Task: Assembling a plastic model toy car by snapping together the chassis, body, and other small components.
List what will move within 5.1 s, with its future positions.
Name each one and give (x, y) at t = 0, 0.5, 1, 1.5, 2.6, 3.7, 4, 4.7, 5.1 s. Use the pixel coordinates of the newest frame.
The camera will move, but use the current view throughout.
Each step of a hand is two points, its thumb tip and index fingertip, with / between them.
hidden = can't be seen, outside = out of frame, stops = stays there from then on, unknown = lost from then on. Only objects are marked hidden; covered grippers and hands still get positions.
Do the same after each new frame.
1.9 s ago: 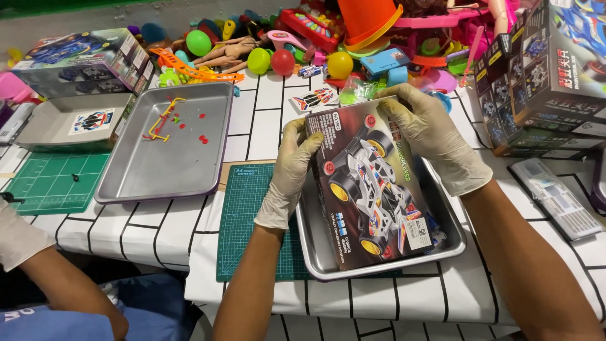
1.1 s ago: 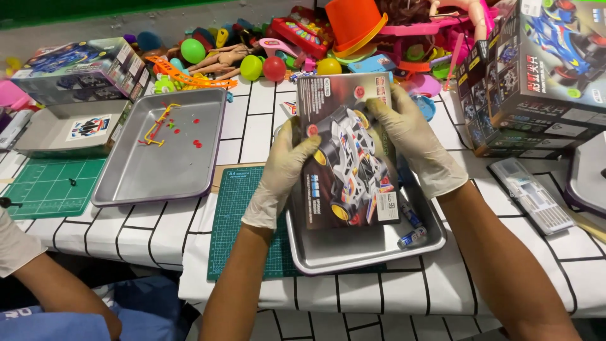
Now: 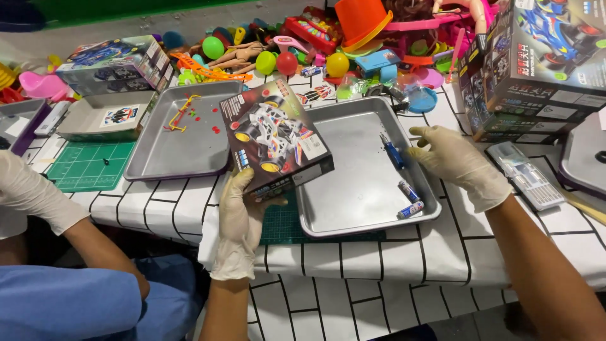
dark box lid with white race car picture: (275, 137) (269, 162) (276, 159) (288, 147) (340, 119) (351, 108) (346, 100) (324, 89) (325, 92)
left hand: (251, 168)/(253, 158) (245, 200)/(240, 177) (251, 197)/(244, 173) (258, 189)/(258, 170) (317, 156)/(305, 131) (341, 175)/(314, 116) (319, 151)/(307, 111) (302, 135)/(284, 105) (303, 145)/(282, 112)
right hand: (404, 150)/(410, 132) (390, 159)/(397, 146) (409, 116)/(407, 111) (408, 122)/(401, 119) (382, 140)/(375, 116) (402, 113)/(397, 98) (390, 125)/(392, 96) (386, 151)/(382, 132) (390, 164)/(381, 151)

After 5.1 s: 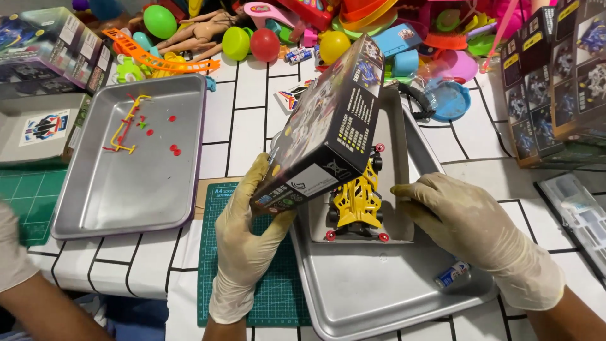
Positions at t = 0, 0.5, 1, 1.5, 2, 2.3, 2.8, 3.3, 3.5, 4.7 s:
dark box lid with white race car picture: (324, 128) (347, 131) (365, 147) (361, 159) (359, 167) (358, 166) (357, 168) (354, 163) (355, 163) (352, 155)
cardboard box base with yellow model car: (365, 175) (362, 219) (368, 239) hidden hidden hidden hidden hidden hidden hidden
left hand: (293, 209)/(260, 163) (311, 219)/(281, 168) (303, 228)/(316, 194) (313, 229)/(315, 199) (322, 251)/(309, 178) (320, 245)/(313, 182) (317, 253)/(314, 188) (321, 243)/(310, 184) (333, 261)/(314, 188) (322, 241)/(312, 189)
right hand: (412, 212)/(399, 192) (411, 209)/(414, 205) (435, 177)/(427, 139) (416, 215)/(407, 160) (418, 267)/(415, 153) (402, 254)/(389, 172) (400, 257)/(389, 171) (408, 240)/(390, 185) (411, 244)/(393, 179) (419, 212)/(407, 154)

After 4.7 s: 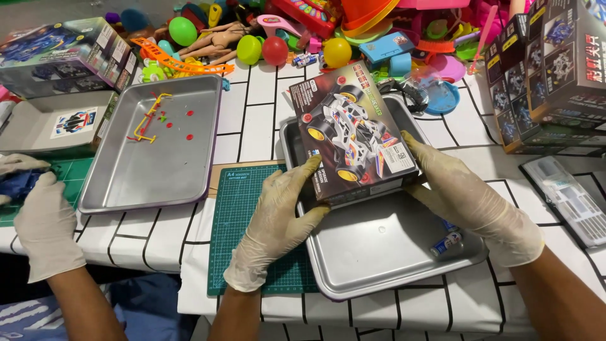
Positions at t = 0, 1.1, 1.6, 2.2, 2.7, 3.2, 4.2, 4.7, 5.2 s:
dark box lid with white race car picture: (352, 133) (353, 129) (352, 125) (351, 125) (352, 125) (345, 126) (342, 125) (342, 118) (336, 119)
left hand: (326, 209)/(317, 160) (317, 186)/(314, 154) (324, 191)/(309, 150) (319, 186)/(308, 150) (326, 199)/(314, 162) (327, 204)/(317, 168) (326, 197)/(323, 177) (366, 203)/(359, 125) (366, 190)/(380, 130)
right hand: (413, 187)/(401, 132) (408, 176)/(402, 150) (407, 180)/(401, 157) (405, 177)/(407, 167) (404, 178)/(407, 152) (404, 186)/(407, 121) (404, 177)/(402, 145) (393, 179)/(400, 153) (396, 179)/(400, 165)

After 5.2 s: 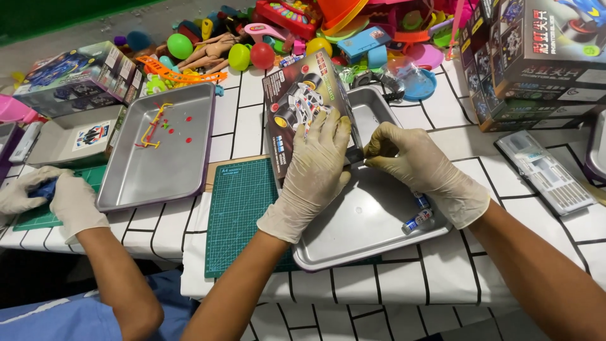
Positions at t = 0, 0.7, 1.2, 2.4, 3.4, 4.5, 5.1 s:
dark box lid with white race car picture: (309, 112) (310, 112) (310, 109) (318, 94) (305, 111) (262, 87) (272, 98)
silver metal tray: (358, 182) (358, 182) (358, 182) (358, 182) (358, 182) (391, 196) (393, 201)
left hand: (345, 176)/(348, 118) (349, 181)/(351, 126) (351, 177)/(353, 121) (272, 106)/(235, 106) (278, 133)/(261, 114) (231, 92)/(220, 86) (253, 102)/(246, 100)
right hand: (368, 163)/(371, 149) (370, 171)/(369, 161) (360, 162)/(361, 149) (381, 135)/(382, 113) (388, 115)/(402, 91) (442, 148)/(426, 129) (425, 145)/(432, 130)

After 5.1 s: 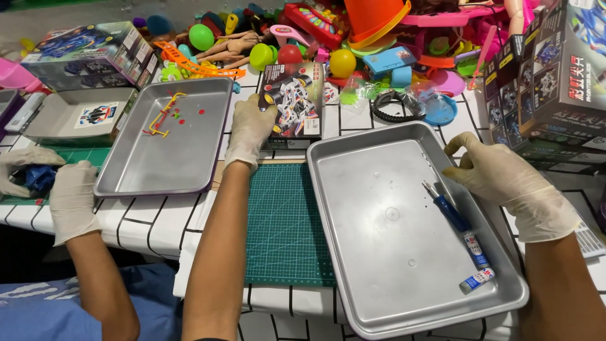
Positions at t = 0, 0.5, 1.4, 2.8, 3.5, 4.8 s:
dark box lid with white race car picture: (292, 102) (290, 101) (279, 105) stops
silver metal tray: (409, 225) (409, 225) (399, 229) (395, 233) stops
box lid with blue race car picture: (576, 66) (576, 66) (576, 66) (391, 66) (368, 128) (382, 155)
left hand: (274, 104)/(266, 102) (315, 128)/(314, 105) (341, 140)/(334, 125) (309, 119)/(315, 99) (342, 133)/(322, 112) (337, 142)/(324, 135)
right hand: (446, 172)/(453, 158) (446, 172)/(454, 155) (434, 167)/(441, 154) (393, 138)/(412, 110) (413, 121)/(411, 103) (419, 132)/(409, 133)

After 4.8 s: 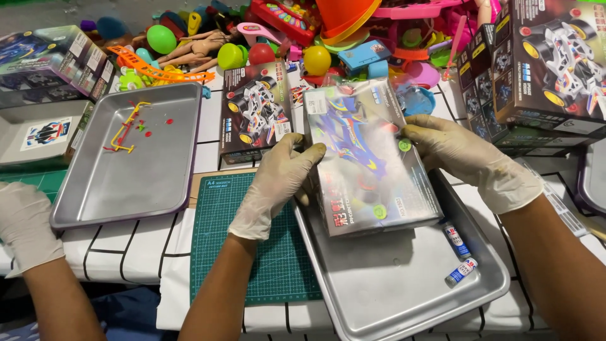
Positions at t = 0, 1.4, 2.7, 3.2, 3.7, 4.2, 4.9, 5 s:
box lid with blue race car picture: (369, 156) (205, 74) (315, 158) (310, 172) (299, 203) hidden hidden hidden
cardboard box base with blue car parts: hidden (361, 168) (368, 136) (356, 140) (361, 209) stops
left hand: (323, 147)/(307, 138) (202, 121)/(164, 105) (318, 143)/(298, 113) (318, 134)/(284, 95) (276, 123)/(267, 124) (297, 151)/(299, 148) stops
right hand: (404, 128)/(393, 129) (388, 152)/(385, 116) (409, 114)/(402, 98) (407, 120)/(406, 82) (390, 163)/(377, 128) (384, 179)/(370, 138) (386, 169)/(373, 148) (385, 167)/(373, 147)

